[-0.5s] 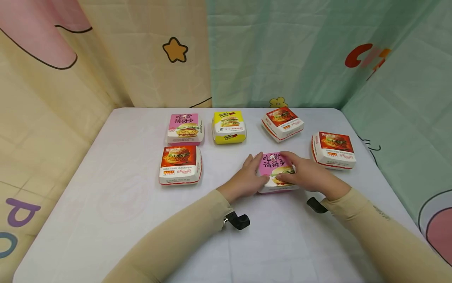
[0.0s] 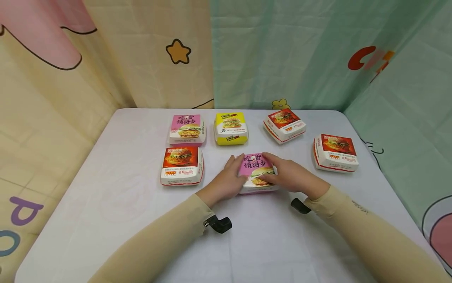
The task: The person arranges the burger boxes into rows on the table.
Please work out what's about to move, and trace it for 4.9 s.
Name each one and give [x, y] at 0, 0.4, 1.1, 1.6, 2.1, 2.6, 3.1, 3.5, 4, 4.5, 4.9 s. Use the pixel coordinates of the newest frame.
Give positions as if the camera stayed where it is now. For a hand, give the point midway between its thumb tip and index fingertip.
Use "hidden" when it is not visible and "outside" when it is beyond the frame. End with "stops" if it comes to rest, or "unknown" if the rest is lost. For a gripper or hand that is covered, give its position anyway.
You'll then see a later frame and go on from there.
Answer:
pink burger box: [257, 172] [246, 169] [239, 165] stops
left hand: [245, 164] [236, 163] [227, 157] unknown
right hand: [260, 166] [249, 163] [243, 162] [242, 161] stops

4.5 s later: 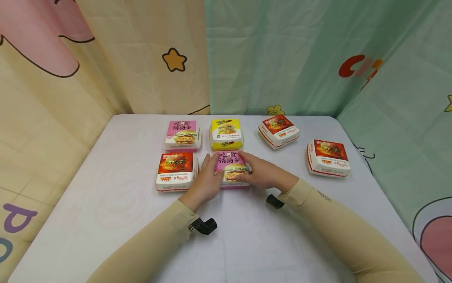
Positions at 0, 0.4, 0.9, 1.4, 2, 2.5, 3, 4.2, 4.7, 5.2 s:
red and white burger box: [278, 131] [278, 131] [278, 131] [278, 131] [278, 131] [278, 131] [280, 130] [275, 129] [270, 130] [266, 131]

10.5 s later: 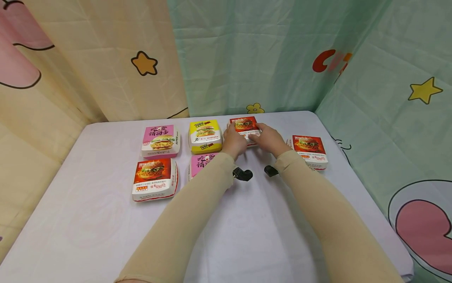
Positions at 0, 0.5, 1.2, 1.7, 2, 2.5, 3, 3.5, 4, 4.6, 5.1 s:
left hand: [237, 131] [237, 130] [236, 130] [236, 131] [236, 131] [236, 130] [237, 132] [237, 132] [239, 130] [253, 137] [267, 149]
right hand: [252, 130] [252, 130] [252, 130] [252, 130] [252, 130] [252, 130] [252, 130] [252, 130] [253, 129] [263, 127] [277, 121]

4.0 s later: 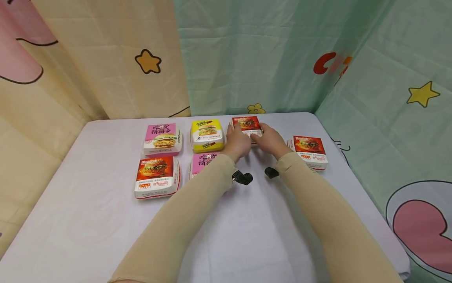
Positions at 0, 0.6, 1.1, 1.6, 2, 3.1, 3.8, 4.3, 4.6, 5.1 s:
red and white burger box: [309, 152] [309, 152] [309, 152] [309, 152] [306, 152] [282, 162] [280, 162] [277, 162] [274, 161] [272, 160]
left hand: [241, 130] [255, 137] [269, 149] [275, 153] [277, 156] [272, 160] [270, 161] [268, 161] [265, 159] [264, 158]
right hand: [254, 129] [265, 127] [279, 121] [307, 131] [311, 141] [289, 152] [288, 151] [285, 152] [283, 151] [280, 151]

